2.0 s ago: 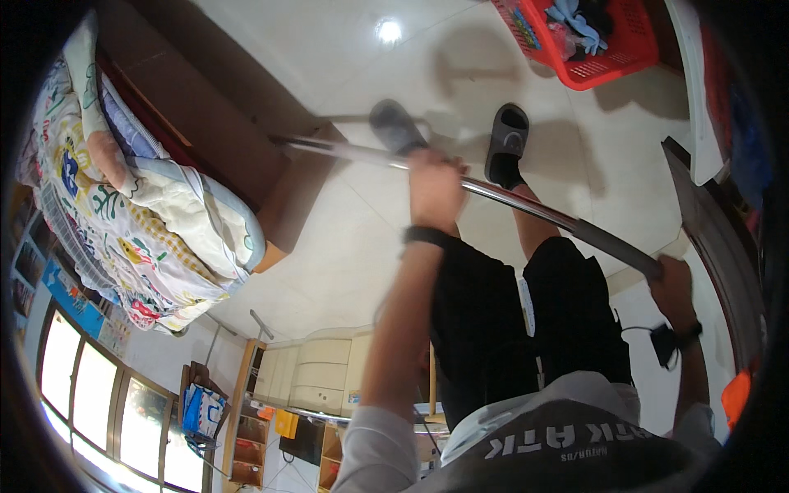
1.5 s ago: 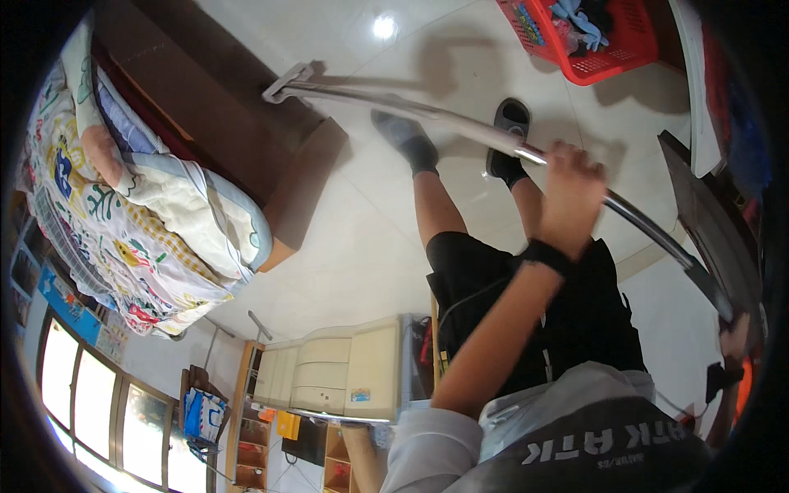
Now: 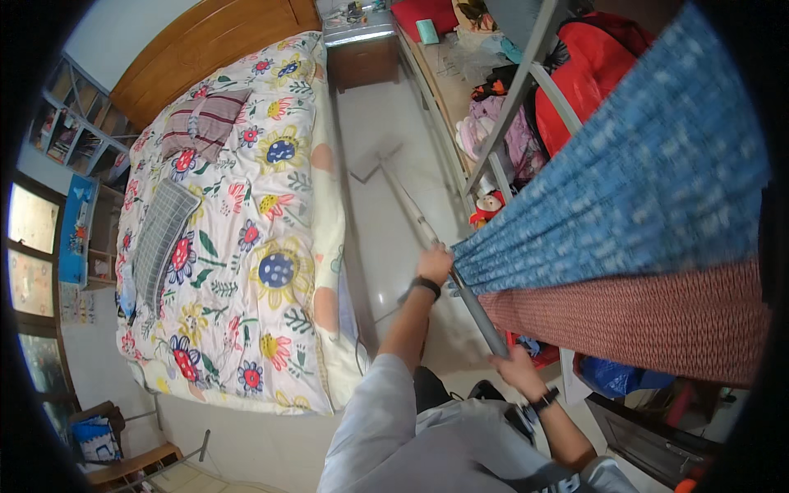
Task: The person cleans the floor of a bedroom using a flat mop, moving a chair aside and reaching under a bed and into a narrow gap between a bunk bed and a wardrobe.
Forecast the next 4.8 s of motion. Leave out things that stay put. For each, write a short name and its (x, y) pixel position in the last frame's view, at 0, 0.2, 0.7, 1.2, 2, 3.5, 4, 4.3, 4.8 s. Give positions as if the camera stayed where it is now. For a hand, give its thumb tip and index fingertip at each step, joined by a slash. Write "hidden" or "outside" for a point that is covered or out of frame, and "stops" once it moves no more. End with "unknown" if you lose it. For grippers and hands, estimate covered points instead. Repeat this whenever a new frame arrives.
flat mop with long metal handle: (425, 230) (417, 200) (445, 270) (464, 307) (467, 371) (417, 472) (464, 430) (477, 297) (415, 121)
left hand: (456, 262)/(455, 260) (434, 231)/(435, 226) (482, 334)/(484, 325) (501, 367)/(503, 361) (470, 378)/(471, 380) (473, 462)/(473, 462) (494, 409)/(495, 410) (495, 303)/(484, 307) (440, 167)/(437, 167)
right hand: (494, 357)/(500, 362) (455, 297)/(462, 307) (538, 413)/(539, 416) (573, 468)/(571, 456) (511, 484)/(518, 483) outside outside (532, 458)/(543, 455) (464, 235)/(452, 198)

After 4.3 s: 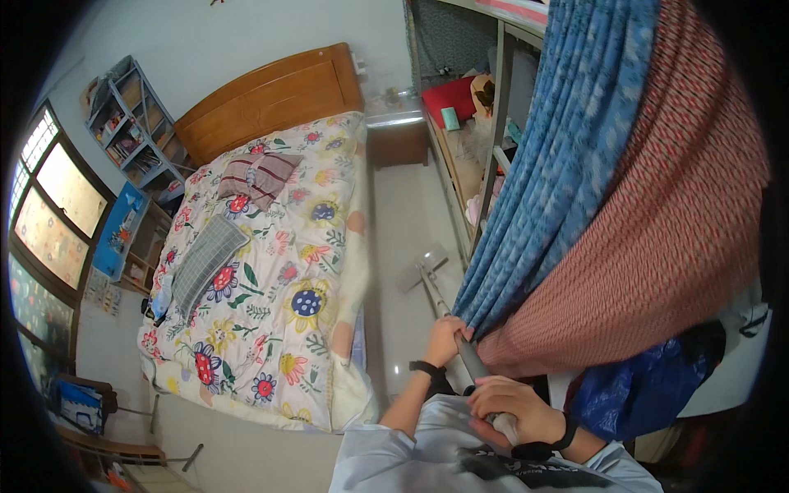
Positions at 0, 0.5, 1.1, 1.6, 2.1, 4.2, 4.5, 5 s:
flat mop with long metal handle: (443, 311) (417, 195) (428, 237) (414, 217) (404, 217) (397, 140) (396, 144) (407, 152)
left hand: (469, 331)/(461, 335) (438, 233)/(436, 233) (425, 262)/(426, 258) (363, 243)/(356, 224) (364, 258)/(358, 232) (414, 166)/(414, 166) (412, 170)/(408, 169) (437, 186)/(432, 191)
right hand: (477, 424)/(484, 417) (435, 268)/(431, 245) (438, 306)/(445, 309) (420, 274)/(424, 277) (404, 267)/(407, 275) (408, 140)/(411, 142) (400, 153)/(402, 152) (408, 140)/(410, 136)

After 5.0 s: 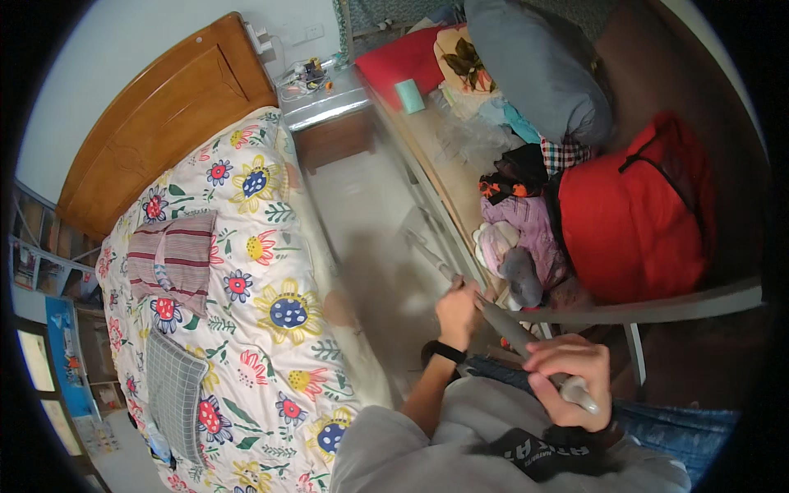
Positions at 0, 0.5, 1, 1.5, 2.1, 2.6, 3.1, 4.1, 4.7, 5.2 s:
flat mop with long metal handle: (449, 274) (448, 259) (473, 279) (472, 260) (508, 359) (447, 314) (468, 392) (502, 398) (443, 292) (551, 442)
left hand: (484, 291)/(476, 297) (467, 264)/(461, 270) (497, 299)/(486, 303) (485, 283)/(473, 283) (522, 377)/(515, 377) (466, 335)/(456, 337) (462, 390)/(459, 388) (503, 380)/(495, 382) (447, 290)/(440, 286) (558, 441)/(554, 438)
right hand: (537, 378)/(545, 376) (515, 372)/(531, 378) (540, 381)/(548, 391) (513, 367)/(521, 371) (598, 468)/(602, 468) (526, 452)/(533, 447) (507, 480)/(512, 480) (549, 477)/(552, 480) (492, 373)/(493, 368) outside

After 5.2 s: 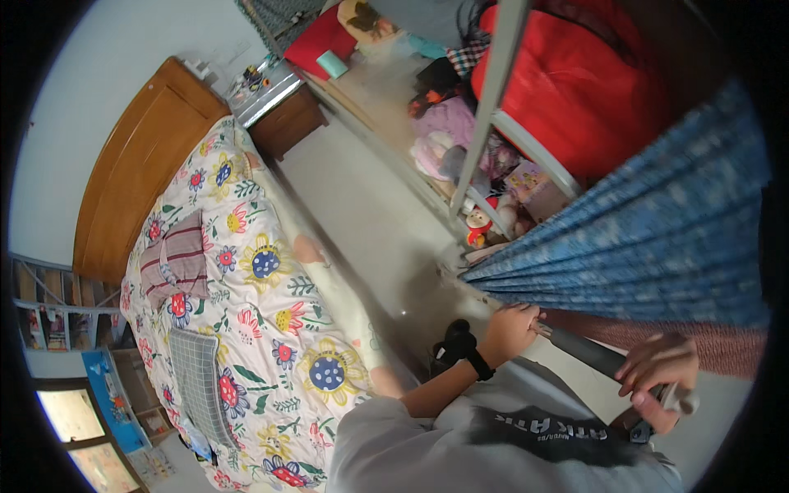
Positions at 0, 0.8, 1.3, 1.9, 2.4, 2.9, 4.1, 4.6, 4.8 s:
flat mop with long metal handle: (496, 304) (508, 303) (578, 398) (574, 465) (526, 450) (577, 431) (581, 445) (633, 441) (640, 438)
left hand: (534, 320)/(528, 317) (510, 319)/(508, 319) (574, 391)/(573, 390) (581, 436)/(581, 437) (539, 422)/(538, 422) (575, 409)/(572, 414) (568, 418)/(570, 418) (626, 412)/(624, 412) (633, 410)/(631, 410)
right hand: (627, 392)/(631, 392) (559, 423)/(567, 423) (632, 468)/(639, 466) outside outside (640, 461)/(644, 461) (642, 459)/(645, 458) (687, 454)/(690, 454) (691, 456)/(694, 455)

